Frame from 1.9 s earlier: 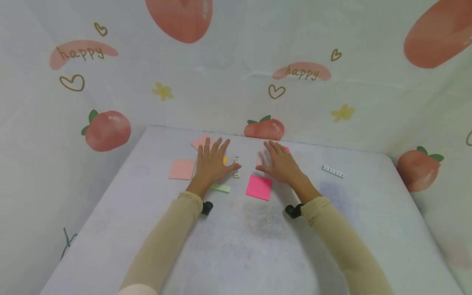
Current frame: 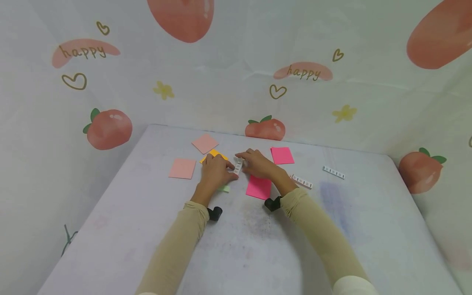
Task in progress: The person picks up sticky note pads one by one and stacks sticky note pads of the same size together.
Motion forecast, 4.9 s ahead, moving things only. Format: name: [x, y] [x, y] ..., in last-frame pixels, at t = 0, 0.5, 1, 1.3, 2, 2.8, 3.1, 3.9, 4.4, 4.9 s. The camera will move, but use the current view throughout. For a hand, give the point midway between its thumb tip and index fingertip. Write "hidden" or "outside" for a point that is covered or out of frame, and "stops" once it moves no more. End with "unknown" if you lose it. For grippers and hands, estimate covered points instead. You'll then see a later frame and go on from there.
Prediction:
narrow yellow sticky note pad with barcode: [238, 167] [241, 167] [243, 163] [246, 160] [244, 160] [241, 165] [239, 169] stops
left hand: [234, 173] [233, 173] [237, 164] [239, 162] [237, 161] [232, 165] [229, 168] [229, 173] stops
right hand: [237, 164] [243, 168] [247, 164] [249, 163] [250, 166] [247, 165] [245, 171] [244, 174] [252, 163] [257, 165]

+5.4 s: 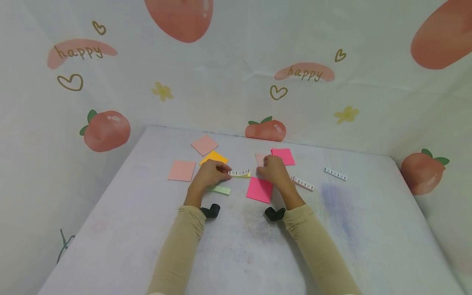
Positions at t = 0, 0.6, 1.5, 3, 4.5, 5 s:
narrow pale pink sticky note pad: [260, 161] [257, 162] [247, 164] [242, 169] [239, 162] [240, 165]
right hand: [259, 167] [258, 167] [249, 170] [245, 173] [245, 165] [245, 167]

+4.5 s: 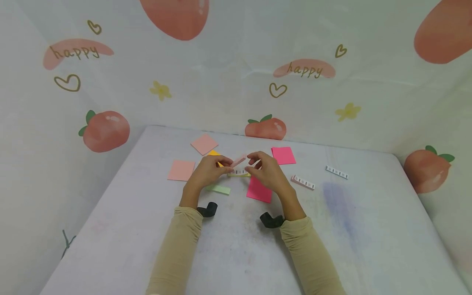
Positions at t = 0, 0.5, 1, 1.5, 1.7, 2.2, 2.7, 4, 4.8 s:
narrow pale pink sticky note pad: [238, 161] [239, 164] [239, 170] stops
right hand: [244, 164] [244, 166] [245, 171] [245, 173] [245, 174] [245, 175] [246, 175] [249, 161] [271, 164]

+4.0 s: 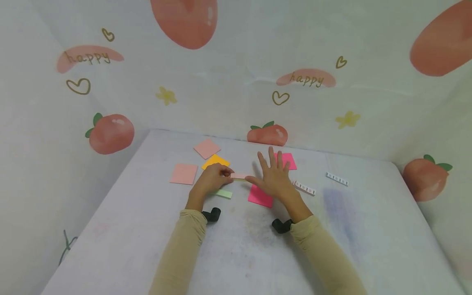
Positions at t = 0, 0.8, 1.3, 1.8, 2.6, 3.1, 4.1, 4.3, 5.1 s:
narrow pink sticky note pad with barcode: [305, 188] [305, 188] [305, 188] [305, 188] [302, 187] [302, 186] [277, 174] [272, 172] [252, 171]
right hand: [251, 165] [273, 168] [288, 172] [299, 177] [302, 190] [302, 190] [279, 180] [273, 177] [251, 175]

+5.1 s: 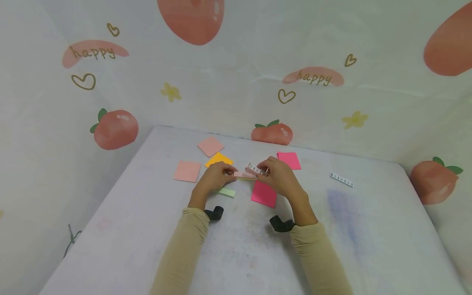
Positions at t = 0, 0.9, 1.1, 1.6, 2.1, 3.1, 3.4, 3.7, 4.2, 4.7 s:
narrow pink sticky note pad with barcode: [256, 170] [249, 171] [249, 171] [249, 168] [248, 173] [252, 166] [248, 165] stops
left hand: [234, 176] [234, 175] [233, 173] [241, 168] [241, 165] [247, 172] [245, 169] [243, 167] [241, 164] [240, 163]
right hand: [255, 174] [248, 175] [248, 174] [248, 173] [245, 170] [254, 161] [250, 163] stops

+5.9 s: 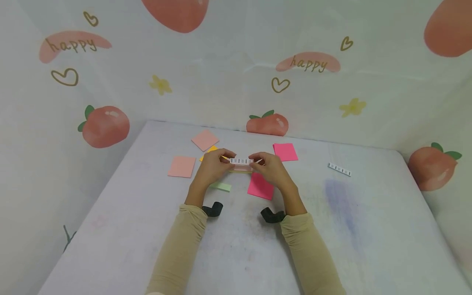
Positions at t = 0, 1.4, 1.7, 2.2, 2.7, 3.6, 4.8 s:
right hand: [247, 162] [246, 170] [246, 171] [245, 172] [247, 162] [265, 152] [319, 157]

